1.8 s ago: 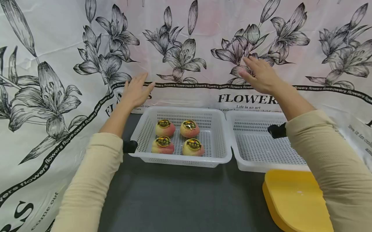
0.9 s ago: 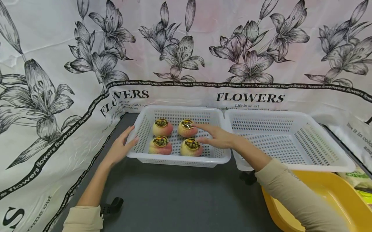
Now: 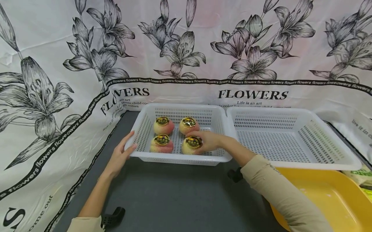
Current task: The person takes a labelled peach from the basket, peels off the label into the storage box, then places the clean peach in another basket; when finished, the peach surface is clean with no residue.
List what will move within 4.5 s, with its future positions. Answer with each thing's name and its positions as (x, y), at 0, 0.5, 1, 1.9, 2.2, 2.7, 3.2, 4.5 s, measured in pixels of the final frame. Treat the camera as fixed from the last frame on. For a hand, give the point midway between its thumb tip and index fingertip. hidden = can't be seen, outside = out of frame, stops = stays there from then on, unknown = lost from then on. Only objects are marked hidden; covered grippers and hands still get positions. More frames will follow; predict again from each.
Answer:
yellow-pink peach: (192, 146) (192, 145) (196, 130) (216, 179) (217, 190) (218, 194) stops
black and gold fruit label: (194, 142) (194, 141) (200, 124) (221, 173) (219, 185) (221, 188) stops
left hand: (139, 138) (139, 138) (139, 139) (139, 139) (139, 139) (129, 132) (206, 175) (224, 192)
right hand: (192, 145) (192, 144) (198, 130) (218, 176) (217, 188) (219, 190) (219, 190) (232, 180)

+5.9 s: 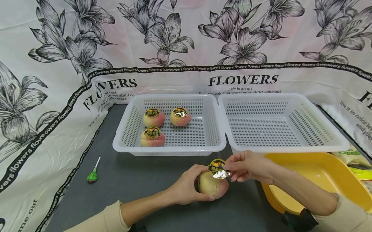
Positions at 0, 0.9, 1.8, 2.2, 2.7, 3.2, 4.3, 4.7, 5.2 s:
black and gold fruit label: (219, 169) (278, 175) (271, 174) stops
right hand: (228, 167) (286, 174) (281, 170) (281, 166) (243, 166) (217, 176) stops

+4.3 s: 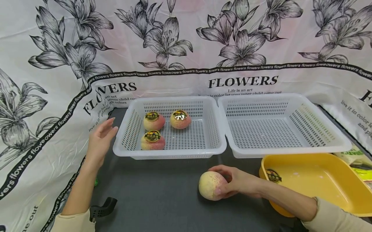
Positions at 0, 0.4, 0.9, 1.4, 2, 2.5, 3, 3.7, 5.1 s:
yellow-pink peach: (213, 186) (213, 185) (213, 185) (229, 143) (244, 114) (241, 117) (238, 122) stops
left hand: (119, 121) (125, 131) stops
right hand: (214, 179) (215, 179) (215, 178) (232, 137) (246, 109) (241, 113) (239, 118) (240, 117) (231, 106)

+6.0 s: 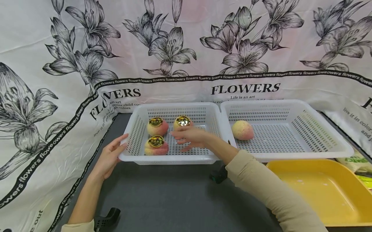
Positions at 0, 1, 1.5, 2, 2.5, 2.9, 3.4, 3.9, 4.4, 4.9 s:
yellow-pink peach: (156, 146) (154, 146) (155, 144) (159, 142) (187, 178) (206, 187) (213, 187) stops
black and gold fruit label: (156, 141) (153, 141) (156, 137) (164, 133) (193, 168) (209, 178) (216, 180) (217, 180) (214, 182) (213, 184)
left hand: (131, 138) (131, 138) (131, 138) (131, 138) (132, 138) (132, 138) (123, 133) (152, 142) (211, 183) (215, 186)
right hand: (175, 132) (156, 143) (157, 139) (165, 134) (191, 171) (208, 180) (215, 181) (216, 181) (214, 182) (219, 173)

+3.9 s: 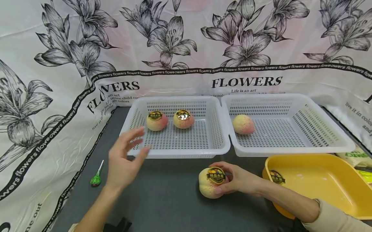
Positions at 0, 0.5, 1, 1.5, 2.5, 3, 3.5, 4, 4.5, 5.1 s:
black and gold fruit label: (216, 175) (214, 178) (213, 179) (213, 179) (214, 179) (215, 179) (215, 179) (218, 172) (255, 169) (290, 188)
left hand: (151, 137) (211, 178) (214, 181) stops
right hand: (215, 176) (214, 177) (219, 168) (223, 161) (221, 171) (221, 173) (221, 173) (226, 169) (264, 166) (296, 183)

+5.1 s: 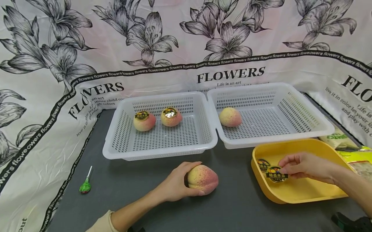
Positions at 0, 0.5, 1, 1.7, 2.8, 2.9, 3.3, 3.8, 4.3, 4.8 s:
black and gold fruit label: (277, 175) (273, 181) (273, 182) (272, 179) (274, 181) (274, 181) hidden hidden hidden hidden
right hand: (282, 169) (277, 176) (278, 177) (277, 172) (241, 156) (231, 157) (212, 159) (205, 170) stops

